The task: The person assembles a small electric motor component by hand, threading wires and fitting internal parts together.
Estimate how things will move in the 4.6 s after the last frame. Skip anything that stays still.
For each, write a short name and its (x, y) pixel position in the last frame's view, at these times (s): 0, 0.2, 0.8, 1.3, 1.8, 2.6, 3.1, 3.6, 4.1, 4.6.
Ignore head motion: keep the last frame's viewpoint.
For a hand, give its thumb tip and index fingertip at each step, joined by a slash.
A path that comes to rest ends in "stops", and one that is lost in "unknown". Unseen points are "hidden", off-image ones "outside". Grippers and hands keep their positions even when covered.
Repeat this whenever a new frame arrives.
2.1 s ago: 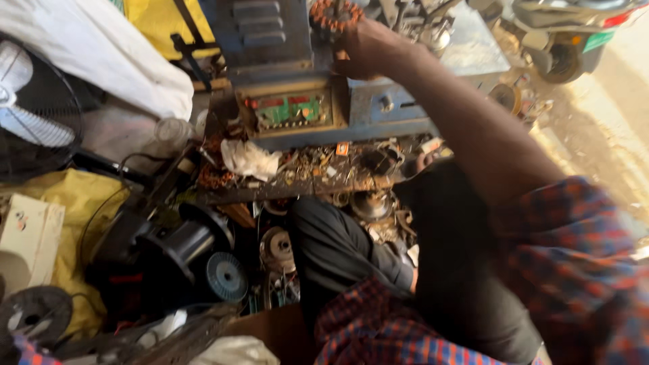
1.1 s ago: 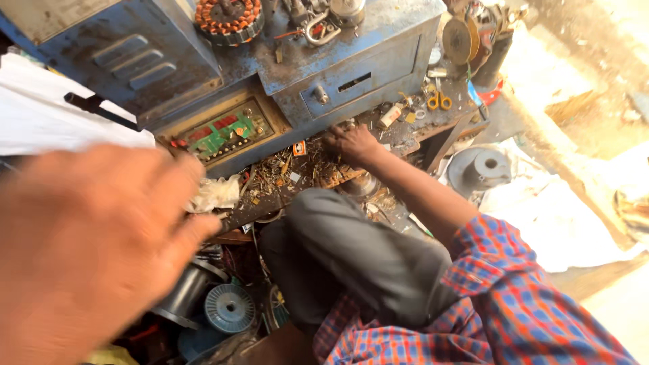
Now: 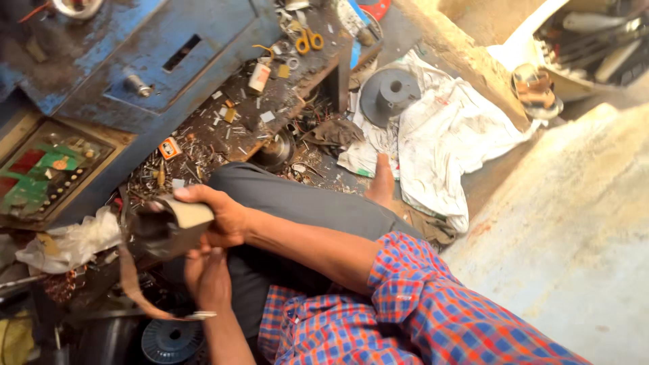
small metal motor stator with lead wires: (170, 227) (200, 222) (230, 183) (206, 242) (224, 264) (235, 270) (236, 287) (255, 253) (261, 239) (272, 224)
left hand: (219, 243)/(204, 229) (206, 263)/(207, 249) (145, 260)/(132, 232) (217, 329)/(179, 310) outside outside outside outside (202, 361)/(184, 338) outside
right hand: (183, 190)/(156, 215) (208, 185)/(187, 209) (230, 142)/(187, 180) (207, 219)/(139, 247) (234, 204)/(129, 269) (232, 213)/(168, 273) (231, 224)/(127, 300) (243, 212)/(174, 247) (263, 193)/(179, 241) (271, 172)/(195, 216)

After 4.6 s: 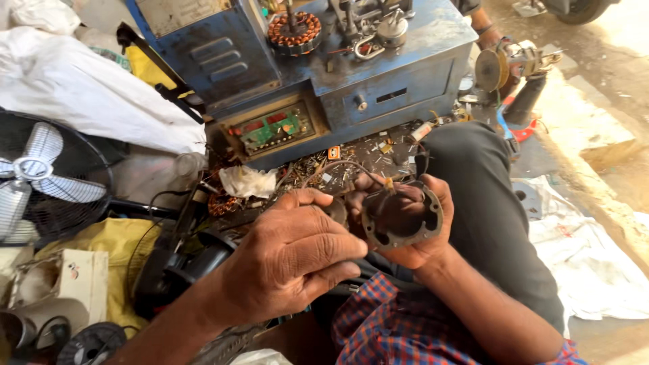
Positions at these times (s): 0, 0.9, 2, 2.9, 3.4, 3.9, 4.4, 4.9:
small metal motor stator with lead wires: (402, 215) (388, 218) (392, 218) (399, 237) (404, 237) (399, 239) (398, 223) (389, 219)
left hand: (357, 273)/(359, 251) (331, 240)/(352, 211) (332, 222)/(331, 211) (325, 225)/(325, 201) (316, 215)/(318, 203) (328, 229)/(338, 204) (329, 227)/(325, 217) (343, 236)/(337, 235)
right hand: (430, 171)/(366, 178) (420, 176)/(351, 187) (419, 178)/(354, 188) (427, 194)/(361, 210) (433, 196)/(366, 211) (426, 197)/(364, 212) (429, 179)/(364, 197) (415, 178)/(356, 186)

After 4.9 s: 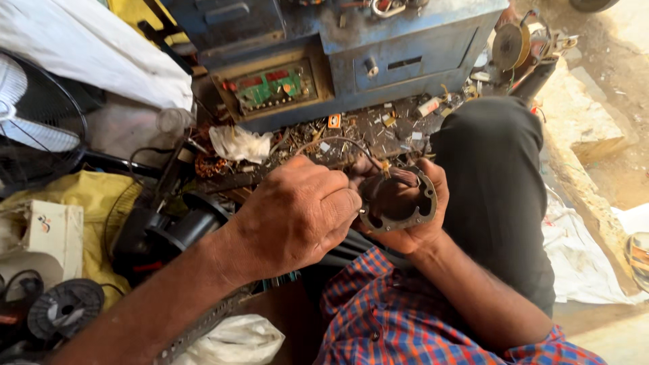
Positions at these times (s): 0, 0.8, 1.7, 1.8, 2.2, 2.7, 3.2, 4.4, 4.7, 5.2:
small metal motor stator with lead wires: (396, 199) (389, 192) (385, 196) (385, 196) (385, 192) (393, 191) (398, 172) (398, 194) (388, 185) (393, 174)
left hand: (352, 213)/(347, 211) (348, 205)/(338, 202) (342, 210)/(335, 210) (342, 208)/(331, 208) (343, 214)/(334, 219) (350, 202)/(339, 194) (304, 192)/(294, 185) (353, 241)/(359, 223) (352, 248)/(366, 217) (346, 242)/(357, 226)
right hand: (429, 157)/(364, 160) (428, 155)/(362, 159) (418, 162)/(359, 163) (420, 163)/(360, 162) (418, 161)/(361, 161) (432, 152)/(366, 144) (453, 113)/(352, 114) (454, 163)/(359, 146) (445, 164)/(356, 134) (440, 135)/(356, 130)

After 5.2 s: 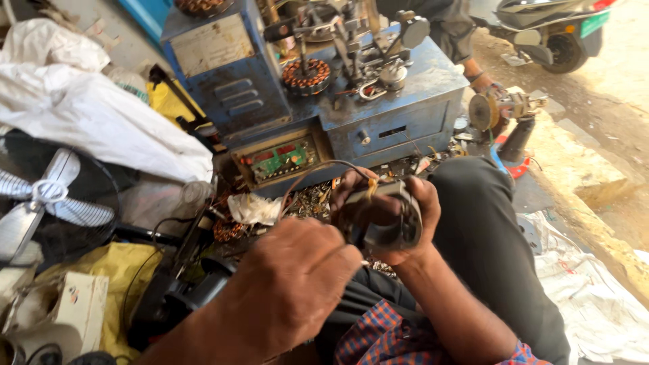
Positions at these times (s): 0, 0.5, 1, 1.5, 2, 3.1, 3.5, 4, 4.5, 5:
small metal motor stator with lead wires: (383, 218) (379, 214) (373, 216) (369, 212) (364, 211) (360, 215) (360, 218) (375, 214) (387, 217) (388, 224)
left hand: (343, 277)/(351, 262) (353, 268)/(360, 246) (349, 266)/(354, 245) (355, 291)/(358, 265) (355, 273)/(360, 254) (335, 260)/(339, 237) (346, 251)/(343, 243) (339, 238)/(337, 226) (318, 216)/(317, 200) (317, 220)/(318, 183)
right hand: (419, 184)/(351, 183) (413, 170)/(347, 174) (408, 177)/(343, 178) (409, 176)/(348, 173) (400, 174)/(339, 175) (394, 182)/(338, 180) (388, 183)/(332, 178) (410, 173)/(350, 173) (415, 171)/(345, 175) (418, 180)/(347, 191)

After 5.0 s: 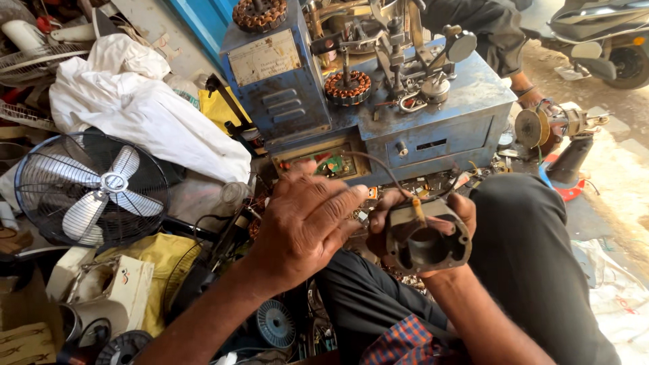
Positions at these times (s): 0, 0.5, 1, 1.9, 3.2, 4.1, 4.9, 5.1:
small metal motor stator with lead wires: (427, 237) (427, 235) (421, 237) (414, 241) (406, 230) (376, 219) (405, 226) (386, 241)
left hand: (357, 229)/(360, 193) (342, 210)/(344, 192) (357, 218)/(357, 189) (357, 216)/(368, 198) (376, 232)/(371, 218) (383, 255)/(354, 182) (368, 257)/(358, 168) (349, 221)/(348, 186)
right hand: (459, 195)/(386, 203) (465, 193)/(389, 205) (457, 197)/(381, 206) (449, 201)/(377, 202) (441, 190)/(375, 193) (437, 247)/(386, 187) (390, 270)/(402, 179) (366, 274)/(382, 197)

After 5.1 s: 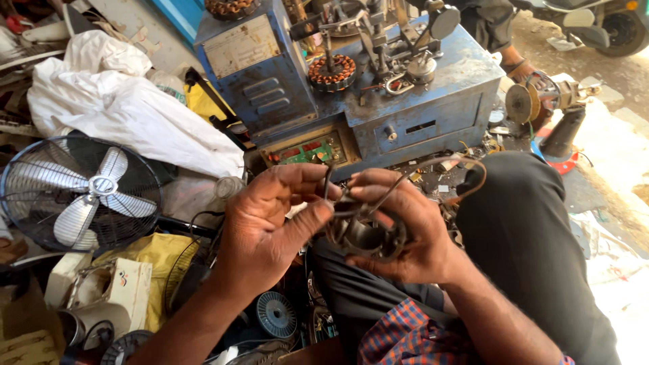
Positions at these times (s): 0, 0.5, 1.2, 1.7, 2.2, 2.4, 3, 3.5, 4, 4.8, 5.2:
small metal motor stator with lead wires: (367, 229) (348, 231) (356, 235) (352, 242) (357, 241) (361, 232) (357, 225) (359, 227) (358, 232) (357, 231) (354, 225)
left hand: (327, 211)/(326, 176) (317, 194)/(320, 183) (345, 224)/(345, 207) (357, 240)/(363, 226) (351, 251)/(368, 229) (348, 247)/(378, 208) (341, 204)/(339, 187) (354, 230)/(354, 216) (349, 241)/(359, 223) (348, 243)/(359, 235) (352, 250)/(365, 231)
right hand: (351, 263)/(362, 185) (338, 258)/(337, 194) (351, 276)/(336, 203) (339, 282)/(329, 213) (338, 276)/(333, 215) (340, 264)/(334, 201) (347, 263)/(342, 196) (347, 264)/(340, 199) (342, 266)/(335, 208) stops

